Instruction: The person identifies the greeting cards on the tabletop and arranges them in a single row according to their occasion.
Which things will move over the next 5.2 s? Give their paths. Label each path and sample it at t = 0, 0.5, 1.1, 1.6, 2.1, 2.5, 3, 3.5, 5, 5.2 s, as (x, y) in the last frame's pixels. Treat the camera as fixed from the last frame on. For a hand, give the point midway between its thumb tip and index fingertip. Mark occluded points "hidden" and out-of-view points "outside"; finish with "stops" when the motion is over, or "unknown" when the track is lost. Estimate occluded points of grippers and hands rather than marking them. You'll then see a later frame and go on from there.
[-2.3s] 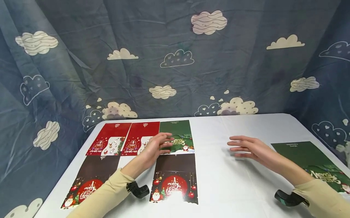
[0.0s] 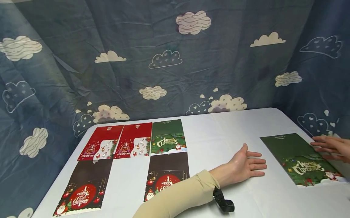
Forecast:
green Christmas card: hidden hidden (294, 157) (277, 151) (257, 143) (242, 137) (227, 130) (213, 127) (200, 131) (200, 131)
left hand: (258, 148) (263, 143) (260, 141) (246, 135) (229, 126) (216, 121) (205, 117) (192, 116) (184, 121) (184, 121)

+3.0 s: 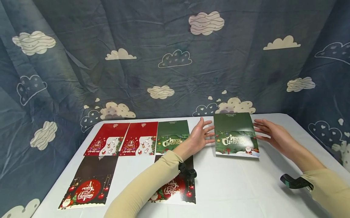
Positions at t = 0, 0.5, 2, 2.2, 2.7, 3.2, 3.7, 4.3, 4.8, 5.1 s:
green Christmas card: (235, 134) (221, 130) (208, 133) stops
left hand: (212, 119) (199, 117) (191, 122) (190, 122) (183, 125) (167, 136) (155, 151) (157, 160) stops
right hand: (261, 120) (247, 117) (231, 119) (230, 119) (225, 122) (214, 135) (207, 150) (201, 164) (200, 166) (202, 168)

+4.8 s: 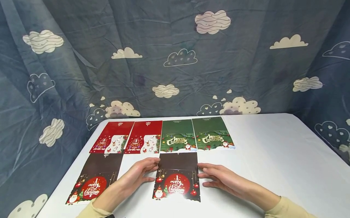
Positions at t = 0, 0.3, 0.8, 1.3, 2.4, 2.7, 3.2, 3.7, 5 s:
dark brown Christmas card: (177, 175) (177, 175) (178, 175) (179, 175) (182, 179) (183, 180) (184, 180) (186, 179) (186, 177)
left hand: (163, 160) (163, 160) (162, 161) (160, 161) (160, 165) (161, 165) (162, 164) (163, 163) (169, 171)
right hand: (205, 165) (207, 166) (207, 167) (207, 168) (210, 171) (210, 172) (210, 172) (209, 169) (211, 165)

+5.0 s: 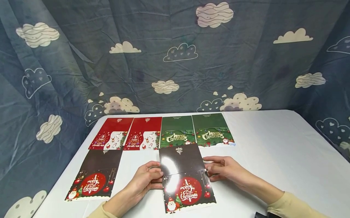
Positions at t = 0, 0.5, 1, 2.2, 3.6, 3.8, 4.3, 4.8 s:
dark brown Christmas card: (185, 174) (190, 172) (198, 168) (222, 156) (239, 147) (240, 145) (244, 143) (245, 138)
left hand: (168, 169) (172, 167) (179, 163) (202, 152) (219, 143) (220, 142) (224, 139) (226, 135)
right hand: (211, 163) (213, 159) (220, 156) (244, 148) (263, 139) (265, 138) (268, 134) (268, 130)

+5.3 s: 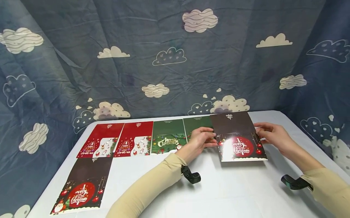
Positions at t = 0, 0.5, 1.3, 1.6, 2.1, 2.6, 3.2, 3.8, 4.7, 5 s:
dark brown Christmas card: (237, 136) (240, 130) (240, 125) (240, 124) (238, 125) (237, 128) stops
left hand: (220, 133) (223, 128) (223, 125) (223, 123) (221, 123) (218, 120) (217, 121) (216, 122) (201, 135) (191, 137)
right hand: (259, 127) (261, 122) (259, 116) (259, 116) (257, 117) (258, 121) (259, 123) (259, 120) (237, 128) (224, 131)

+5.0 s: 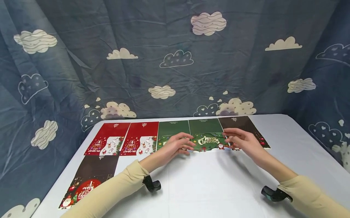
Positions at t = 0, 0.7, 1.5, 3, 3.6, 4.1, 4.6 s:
dark brown Christmas card: (91, 178) (91, 178) (91, 178) (91, 178) (89, 179) (86, 183) (82, 187)
left hand: (196, 138) (155, 142) (103, 155) (77, 170) (79, 167) (79, 172) (76, 177)
right hand: (230, 133) (204, 142) (167, 160) (121, 177) (117, 177) (117, 183) (118, 179)

